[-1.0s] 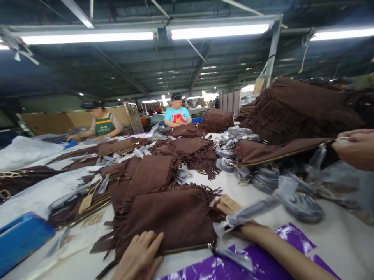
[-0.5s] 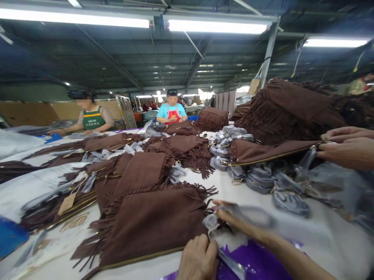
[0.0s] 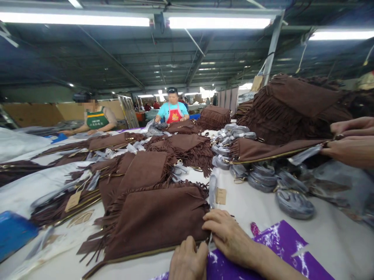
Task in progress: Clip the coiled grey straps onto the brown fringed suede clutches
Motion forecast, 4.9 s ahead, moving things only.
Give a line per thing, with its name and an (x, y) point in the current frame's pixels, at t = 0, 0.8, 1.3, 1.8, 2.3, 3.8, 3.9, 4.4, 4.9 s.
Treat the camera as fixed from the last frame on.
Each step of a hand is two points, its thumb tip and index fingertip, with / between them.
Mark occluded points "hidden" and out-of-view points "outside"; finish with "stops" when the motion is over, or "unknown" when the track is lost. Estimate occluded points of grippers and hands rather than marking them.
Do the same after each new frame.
brown fringed suede clutch: (157, 220) (170, 211) (170, 207) (161, 202) (149, 210) (149, 210) (149, 210) (161, 214) (162, 212)
thin plastic tie string: hidden hidden hidden hidden hidden (129, 205) (133, 219) hidden hidden
left hand: (195, 257)/(200, 255) outside/(98, 274) (15, 278)/(20, 266) (25, 272)/outside (30, 273)/outside (31, 271)/(28, 254) (52, 265)/(53, 240) (164, 253)/(165, 261) (179, 245)/(181, 244)
right hand: (218, 233)/(203, 230) (212, 225)/(209, 222) unknown

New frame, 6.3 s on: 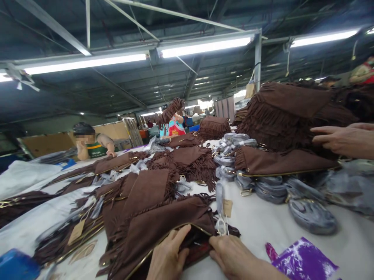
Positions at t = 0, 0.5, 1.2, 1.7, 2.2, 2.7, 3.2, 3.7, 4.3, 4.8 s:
left hand: (178, 249)/(190, 226) (185, 248)/(191, 245) (195, 239)/(200, 224) (194, 236)/(201, 222) (199, 240)/(201, 225) (199, 233)/(203, 227) (197, 233)/(201, 220) (194, 231)/(198, 215) (194, 231)/(198, 215) (194, 235)/(199, 222)
right hand: (216, 251)/(214, 254) (214, 249)/(213, 253) (211, 241)/(208, 249) (216, 242)/(215, 250) (217, 244)/(213, 249) (222, 246)/(220, 258) (219, 247)/(213, 250) (215, 242)/(212, 249) (216, 240)/(213, 248) (216, 237)/(211, 241)

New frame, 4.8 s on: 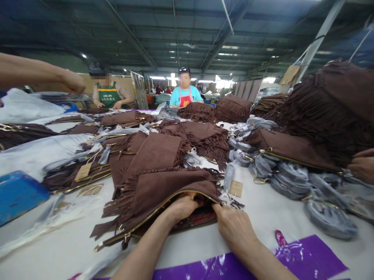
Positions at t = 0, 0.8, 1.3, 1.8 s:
left hand: (202, 204)/(208, 195) (197, 208)/(203, 205) (198, 208)/(205, 210) (198, 206)/(204, 193)
right hand: (223, 211)/(216, 213) (217, 211)/(209, 205) (222, 213)/(209, 207) (221, 211)/(210, 209)

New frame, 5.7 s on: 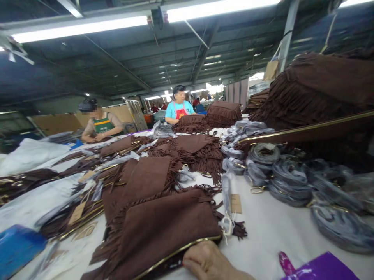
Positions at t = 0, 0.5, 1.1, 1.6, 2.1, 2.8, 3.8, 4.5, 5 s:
brown fringed suede clutch: (167, 229) (165, 226) (190, 200) (168, 215) (179, 223) (180, 223) (177, 221) (175, 222) (174, 220)
coiled grey strap with gold clasp: (342, 227) (342, 227) (349, 227) (223, 215) (158, 233) (159, 249) (149, 226) (148, 231) (148, 233)
right hand: (185, 265)/(191, 277) (183, 267)/(194, 278) outside (325, 125)/(320, 135) (187, 258)/(193, 269) (186, 262)/(194, 272) (187, 258)/(192, 269) (188, 258)/(189, 268) (186, 256)/(189, 268)

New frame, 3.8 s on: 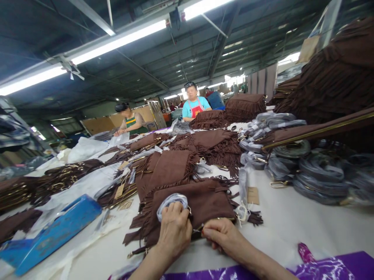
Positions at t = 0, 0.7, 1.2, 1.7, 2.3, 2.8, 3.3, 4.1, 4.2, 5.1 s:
coiled grey strap with gold clasp: (172, 207) (171, 210) (171, 211) (177, 214) (179, 216) (180, 216) (180, 216) (179, 223) stops
left hand: (187, 217)/(189, 218) (188, 224)/(188, 226) (181, 230)/(186, 230) (190, 227)/(195, 227) (193, 232)/(197, 230) (193, 222)/(194, 231) (191, 221)/(195, 227) (201, 227)/(203, 216) (202, 231)/(205, 221) (200, 227)/(204, 231)
right hand: (205, 233)/(210, 243) (205, 232)/(207, 242) (204, 230)/(206, 241) (202, 226)/(205, 239) (202, 230)/(206, 243) (201, 231)/(206, 247) (207, 230)/(200, 232) (202, 223)/(202, 232) (203, 223)/(203, 232) (209, 220)/(205, 222)

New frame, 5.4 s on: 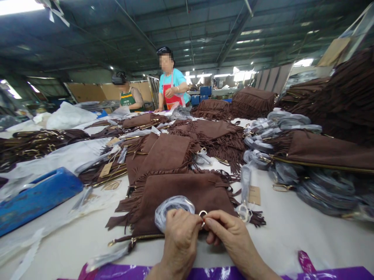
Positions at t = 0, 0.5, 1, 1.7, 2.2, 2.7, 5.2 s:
coiled grey strap with gold clasp: (174, 212) (175, 213) (175, 213) (175, 213) (175, 213) (175, 217) (136, 265)
left hand: (198, 221)/(202, 227) (198, 220)/(203, 227) (199, 220)/(202, 228) (198, 224)/(203, 232) (197, 226)/(203, 235) (160, 224)/(173, 207) (127, 256)/(142, 240)
right hand: (206, 217)/(203, 223) (205, 216)/(205, 225) (205, 216)/(207, 227) (205, 216)/(207, 229) (204, 217)/(208, 231) (201, 235)/(196, 221) (161, 265)/(148, 250)

